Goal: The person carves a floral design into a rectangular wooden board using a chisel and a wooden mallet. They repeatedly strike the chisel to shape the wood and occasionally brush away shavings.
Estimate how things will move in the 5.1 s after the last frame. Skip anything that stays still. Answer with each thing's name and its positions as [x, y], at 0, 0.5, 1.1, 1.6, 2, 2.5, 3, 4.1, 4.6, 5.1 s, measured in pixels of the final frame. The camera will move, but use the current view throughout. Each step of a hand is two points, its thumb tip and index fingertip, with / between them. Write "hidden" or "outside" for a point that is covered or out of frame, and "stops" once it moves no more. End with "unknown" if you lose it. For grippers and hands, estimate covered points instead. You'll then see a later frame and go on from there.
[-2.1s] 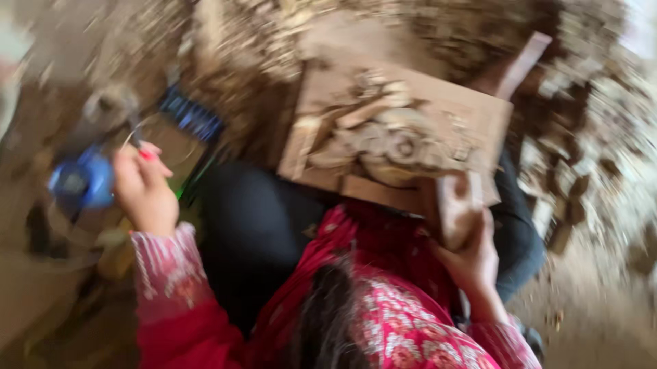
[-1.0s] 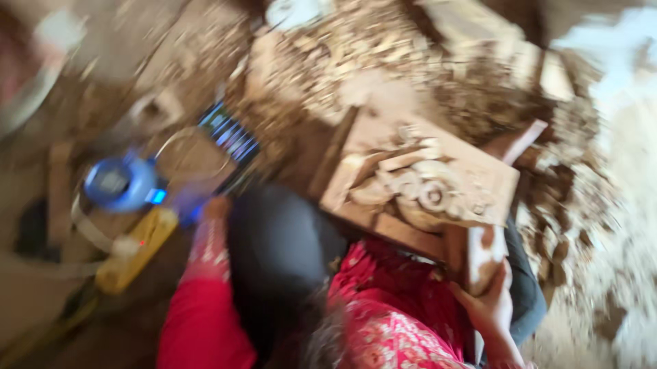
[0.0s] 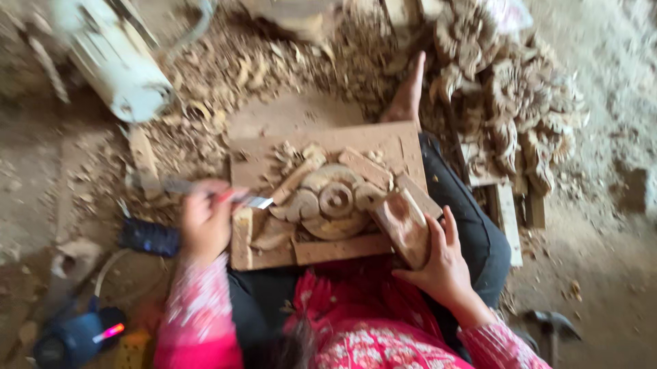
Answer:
wooden block mallet: [407, 230] [409, 225] [412, 221] [406, 61] [420, 65] [462, 76] [388, 114] [403, 227] [374, 331] [345, 349]
slim steel chisel: [218, 194] [320, 140] [337, 133] [346, 135] [346, 140] [346, 146] hidden [336, 249] [338, 236] [332, 231]
left hand: [226, 193]/[225, 190] [331, 151]/[326, 148] [344, 149]/[339, 148] [347, 155]/[343, 150] [347, 156]/[344, 151] [341, 163]/[340, 151] [336, 188]/[341, 187] [346, 226]/[339, 223] [344, 220]/[341, 218] [335, 215]/[339, 212]
right hand: [396, 271]/[430, 214] [401, 264]/[435, 210] [408, 250]/[439, 198] [422, 76]/[433, 15] [423, 86]/[437, 52] [413, 96]/[447, 50] [402, 164]/[425, 100] [400, 266]/[431, 215] [399, 334]/[374, 301] [395, 363]/[361, 332]

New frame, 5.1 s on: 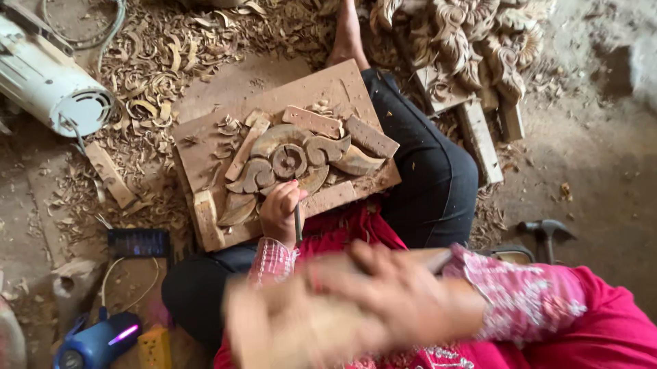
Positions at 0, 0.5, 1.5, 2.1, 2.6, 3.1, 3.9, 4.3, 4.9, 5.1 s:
wooden block mallet: [308, 318] [314, 298] [301, 251] [456, 186] [460, 184] [463, 185] [463, 182] [466, 182] [451, 187] [393, 307]
slim steel chisel: [297, 210] [294, 218] [288, 201] [333, 230] [296, 179] [288, 179] [237, 126] [297, 218] [306, 221] [306, 218]
left hand: [298, 194]/[296, 191] [297, 192]/[294, 193] [287, 190]/[289, 187] [327, 208]/[323, 209] [290, 182]/[287, 180] [298, 177]/[282, 175] [248, 139]/[244, 142] [296, 201]/[293, 193] [307, 201]/[303, 199] [305, 201]/[304, 201]
right hand: [361, 319]/[318, 299] [345, 324]/[298, 319] [339, 285]/[290, 282] [450, 229]/[463, 182] [449, 223]/[476, 180] [450, 221]/[480, 179] [451, 221]/[482, 180] [452, 220]/[485, 179] [441, 232]/[466, 187] [403, 299]/[386, 252]

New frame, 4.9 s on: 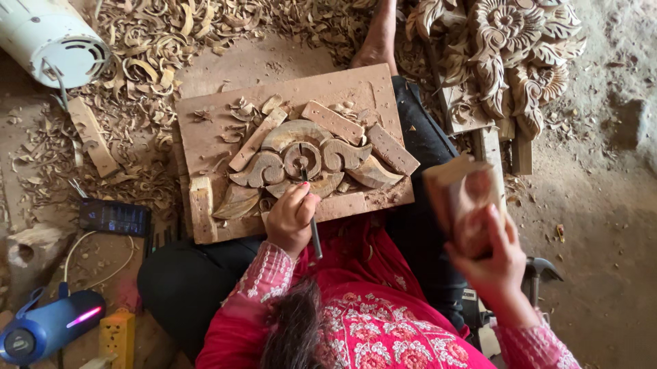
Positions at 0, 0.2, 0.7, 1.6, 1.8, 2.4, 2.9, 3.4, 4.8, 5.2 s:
wooden block mallet: [466, 208] [396, 326] [385, 236] [497, 210] [499, 209] [503, 209] [502, 209] [461, 159] [461, 138] [477, 150]
slim steel chisel: [311, 217] [311, 214] [228, 177] [280, 171] [380, 180] [387, 159] [375, 166] [365, 159] [359, 157] [362, 184]
left hand: [314, 196]/[312, 194] [312, 196]/[312, 196] [240, 163]/[234, 163] [291, 166]/[279, 169] [384, 176]/[384, 176] [403, 156]/[397, 157] [405, 166]/[397, 171] [393, 156]/[384, 163] [368, 148]/[370, 157] [399, 196]/[388, 196]
right hand: [447, 251]/[482, 211] [406, 317]/[397, 268] [410, 277]/[407, 243] [470, 238]/[524, 205] [472, 238]/[525, 204] [476, 240]/[530, 206] [476, 239]/[531, 200] [445, 217]/[498, 140] [425, 202]/[451, 128] [446, 201]/[500, 120]

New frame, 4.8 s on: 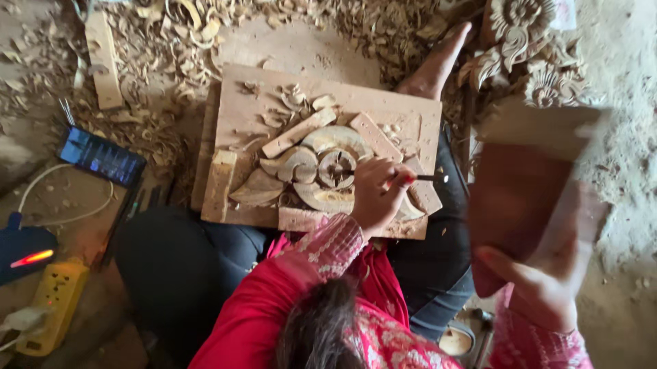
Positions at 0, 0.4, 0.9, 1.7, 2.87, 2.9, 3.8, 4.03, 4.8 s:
wooden block mallet: [526, 195] [519, 205] [417, 203] [423, 196] [336, 88] [337, 60] [459, 109] [463, 106] [388, 5]
slim steel chisel: [398, 175] [387, 201] [249, 160] [279, 153] [302, 146] [300, 145] [290, 111] [294, 110] [317, 99]
left hand: [414, 170]/[408, 178] [421, 223]/[409, 220] [278, 157]/[271, 154] [304, 153]/[295, 152] [321, 152]/[310, 156] [321, 153]/[311, 156] [313, 124]/[305, 120] [318, 122]/[310, 118] [329, 119]/[321, 120]
right hand: [470, 244]/[513, 181] [476, 244]/[547, 185] [405, 244]/[451, 193] [415, 238]/[461, 189] [360, 119]/[361, 75] [361, 122]/[367, 72] [439, 175]/[520, 104] [443, 175]/[530, 104] [393, 52]/outside

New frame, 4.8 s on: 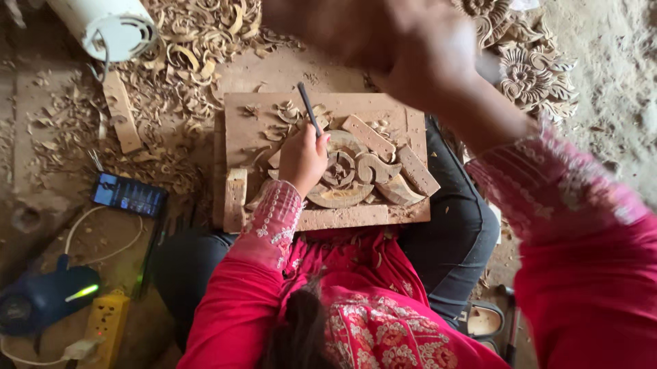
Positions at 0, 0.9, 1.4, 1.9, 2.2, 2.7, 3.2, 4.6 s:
wooden block mallet: [354, 29] [352, 67] [388, 89] [418, 195] [416, 196] [585, 107] [458, 110] [457, 135]
slim steel chisel: [312, 118] [318, 125] [338, 175] [349, 123] [366, 124] [379, 134] [376, 136] hidden
left hand: [325, 134]/[319, 135] [328, 136]/[320, 133] [331, 162]/[329, 164] [355, 142]/[350, 142] [362, 144]/[361, 140] [364, 155]/[364, 150] [368, 154]/[367, 142] [340, 158]/[343, 157]
right hand: [367, 65]/[364, 2] [368, 72]/[377, 9] [390, 137]/[421, 64] [420, 235]/[450, 186] [420, 240]/[448, 191] [508, 146]/[553, 108] [475, 123]/[496, 98] [455, 184]/[499, 125]

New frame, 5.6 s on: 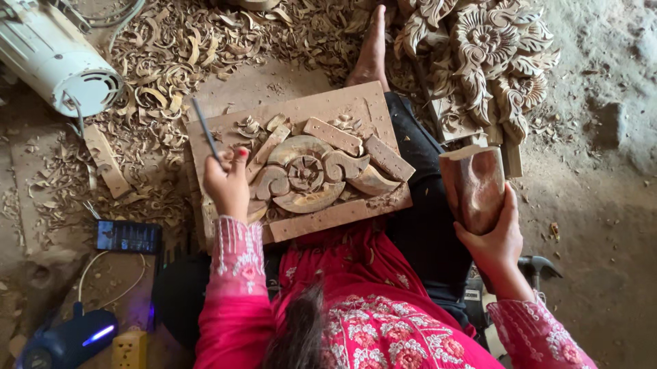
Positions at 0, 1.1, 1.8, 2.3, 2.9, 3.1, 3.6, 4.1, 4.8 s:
wooden block mallet: [474, 190] [485, 188] [532, 234] [550, 274] [446, 211] [404, 205] [386, 193] [375, 197] [293, 182]
slim steel chisel: [209, 138] [366, 201] [364, 199] [364, 199] [362, 196] [328, 199] [249, 205] [259, 215] hidden
left hand: [237, 144]/[237, 155] [387, 210]/[383, 207] [377, 203]/[367, 203] [376, 200]/[367, 201] [368, 195]/[357, 197] [370, 210]/[360, 209] [273, 201]/[271, 200] [273, 207]/[265, 206] [284, 191]/[279, 190]
right hand: [457, 224]/[511, 183] [462, 220]/[518, 181] [438, 276]/[484, 219] [436, 272]/[473, 219] [403, 269]/[451, 192] [405, 263]/[443, 188] [391, 235]/[422, 172] [377, 237]/[403, 182] [306, 219]/[253, 212]

